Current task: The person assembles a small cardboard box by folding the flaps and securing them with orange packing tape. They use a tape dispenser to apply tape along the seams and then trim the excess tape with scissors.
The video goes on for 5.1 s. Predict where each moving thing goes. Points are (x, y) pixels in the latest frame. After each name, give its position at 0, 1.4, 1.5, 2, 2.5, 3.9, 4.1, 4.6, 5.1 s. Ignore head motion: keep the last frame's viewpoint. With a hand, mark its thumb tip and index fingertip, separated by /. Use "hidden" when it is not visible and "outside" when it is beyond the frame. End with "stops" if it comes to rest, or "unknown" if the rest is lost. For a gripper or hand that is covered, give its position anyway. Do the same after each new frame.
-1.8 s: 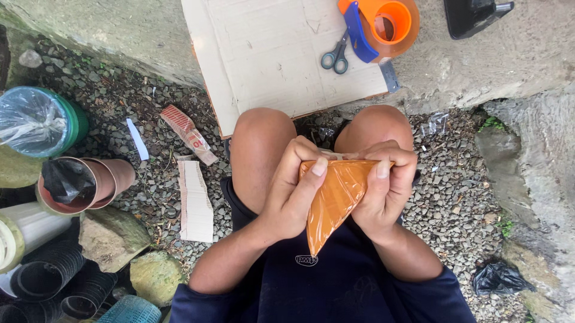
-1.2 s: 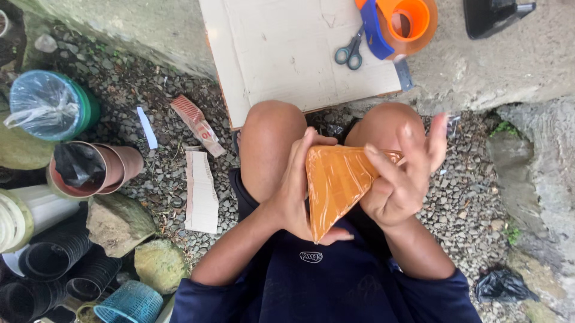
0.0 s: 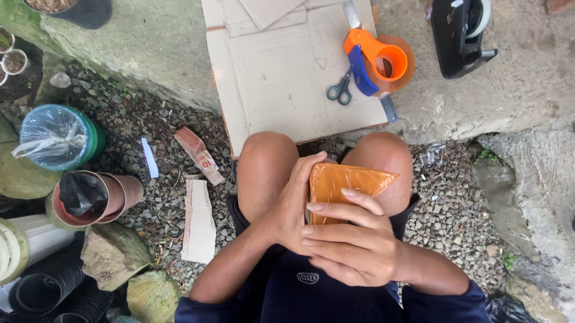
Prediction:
orange and blue packing tape dispenser: (377, 63) (476, 119) (472, 184) (418, 275) (431, 304) (428, 287) (411, 265) (407, 264) (405, 268)
left hand: (337, 241)/(319, 152) (267, 263)/(271, 136) (261, 217)/(262, 145) (369, 279)/(364, 243) (359, 263)/(353, 257) (359, 237)/(362, 236) (346, 209)/(344, 210) (347, 208)/(342, 202) (343, 280)/(366, 229)
right hand: (316, 259)/(313, 242) (465, 176)/(491, 123) (459, 231)/(488, 171) (411, 301)/(438, 244) (420, 314)/(448, 270) (417, 316)/(433, 246) (404, 299)/(418, 232) (398, 297)/(417, 236) (404, 304)/(408, 227)

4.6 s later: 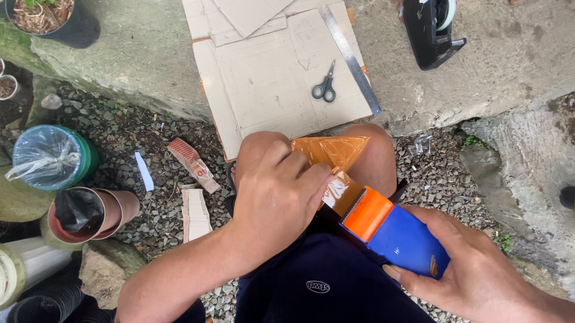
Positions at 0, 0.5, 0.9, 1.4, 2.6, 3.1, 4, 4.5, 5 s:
triangular cardboard box with orange tape: (328, 157) (327, 162) (332, 160) (322, 159) (318, 172) (332, 163) (337, 161) (323, 181) (323, 170)
orange and blue packing tape dispenser: (394, 233) (392, 237) (424, 231) (410, 233) (403, 218) (471, 152) (457, 163) (455, 168) (458, 177)
left hand: (328, 182)/(322, 176) (331, 252)/(346, 196) (331, 222)/(347, 187) (333, 225)/(335, 183) (348, 143)/(356, 133) (331, 187)/(358, 129) (334, 195)/(331, 113) (290, 243)/(342, 144) (302, 247)/(318, 144)
right hand: (393, 272)/(404, 212) (398, 278)/(394, 204) (383, 241)/(393, 221) (419, 269)/(390, 207) (443, 264)/(457, 200) (463, 189)/(506, 154) (469, 195)/(498, 157) (467, 197)/(497, 162) (472, 207)/(487, 170)

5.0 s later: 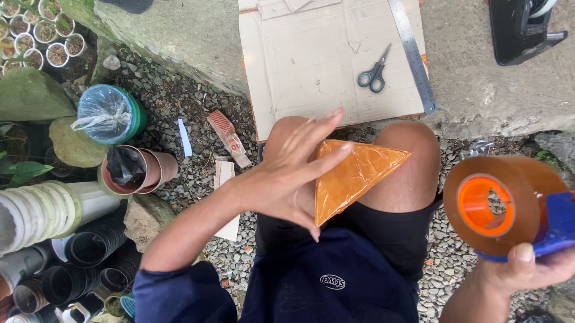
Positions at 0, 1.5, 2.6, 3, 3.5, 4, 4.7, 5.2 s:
orange and blue packing tape dispenser: (512, 208) (366, 296) (525, 252) (517, 237) (518, 245) (498, 262) (498, 282) (535, 147)
left hand: (316, 247)/(351, 147) (323, 259)/(316, 257) (485, 201)/(476, 199) (480, 193)/(475, 192) (478, 195)/(474, 194) (448, 204)/(461, 199) (479, 204)/(479, 203) (427, 190)/(459, 198)
right hand: (522, 248)/(554, 206) (378, 310)/(383, 255) (481, 265)/(528, 231) (474, 248)/(521, 221) (475, 261)/(523, 235) (462, 237)/(474, 235) (454, 259)/(467, 265) (492, 161)/(546, 150)

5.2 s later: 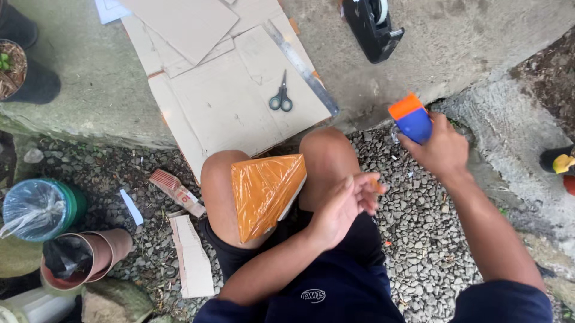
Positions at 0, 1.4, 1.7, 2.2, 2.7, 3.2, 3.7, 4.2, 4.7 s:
triangular cardboard box with orange tape: (266, 194) (266, 194) (266, 194) (265, 184) (267, 184) (268, 183) (267, 181) (267, 182) (269, 185)
orange and blue packing tape dispenser: (411, 120) (335, 66) stops
left hand: (346, 183)/(375, 180) (217, 283)/(243, 240) (224, 262)/(263, 229) (214, 259)/(262, 224) (230, 265)/(261, 222) (262, 257)/(266, 225) (252, 251)/(230, 220) (289, 262)/(266, 217) (299, 244)/(270, 225)
right hand: (399, 139)/(433, 117) (345, 92)/(356, 72) (302, 213)/(301, 190) (282, 238)/(275, 231) (278, 239)/(269, 233) (280, 237)/(272, 232) (278, 232)/(271, 228) (281, 233)/(278, 222) (267, 238)/(265, 228)

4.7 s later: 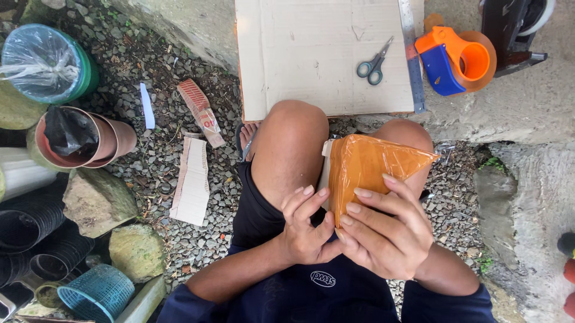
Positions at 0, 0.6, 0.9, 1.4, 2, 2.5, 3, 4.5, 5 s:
triangular cardboard box with orange tape: (370, 174) (381, 175) (382, 175) (352, 174) (362, 143) (387, 146) (367, 147) (273, 29) (298, 39)
orange and blue packing tape dispenser: (455, 60) (455, 60) (455, 60) (455, 60) (455, 60) (455, 60) (455, 60) (455, 60) (477, 47)
small scissors: (374, 64) (374, 64) (374, 64) (374, 64) (374, 64) (374, 64) (374, 64) (387, 58) outside
left hand: (350, 237)/(337, 209) (345, 231)/(313, 152) (358, 220)/(352, 123) (320, 214)/(321, 120) (333, 201)/(346, 125) (372, 199)/(362, 101) (371, 188)/(414, 135) (307, 66)/(291, 0) (329, 70)/(323, 11)
right hand: (339, 228)/(347, 220) (335, 216)/(352, 220) (331, 220)/(353, 226) (396, 195)/(398, 151) (422, 133)/(406, 100) (451, 92)/(433, 64) (451, 93)/(444, 81) (386, 74)/(400, 58) (446, 45)/(493, 30)

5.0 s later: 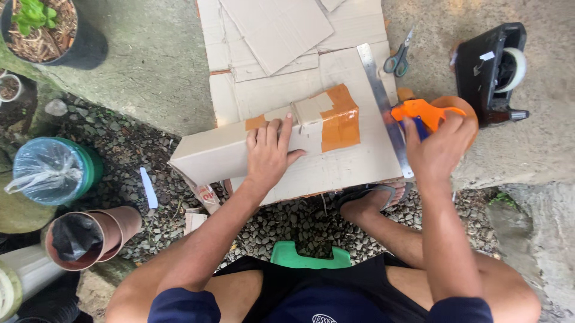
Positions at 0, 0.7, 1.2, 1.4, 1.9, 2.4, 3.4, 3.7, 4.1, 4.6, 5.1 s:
orange and blue packing tape dispenser: (433, 121) (410, 191) (375, 259) (375, 257) (337, 259) (333, 184) (331, 171) (331, 162) (330, 160) stops
left hand: (304, 155)/(286, 115) (333, 202)/(326, 156) (358, 258)/(363, 230) (363, 258)/(360, 250) (327, 229)/(321, 226) (321, 123)/(314, 123) (323, 116)/(317, 118) (321, 116)/(312, 115) (318, 134)/(323, 124) (308, 132)/(318, 113) (296, 172)/(297, 127)
right hand: (404, 123)/(441, 111) (406, 215)/(422, 195) (381, 298)/(389, 260) (375, 296)/(388, 261) (331, 281)/(345, 253) (330, 191)/(339, 188) (314, 192)/(351, 162) (317, 185)/(350, 146) (319, 181)/(346, 144) (319, 179)/(346, 143) (318, 172)/(345, 139)

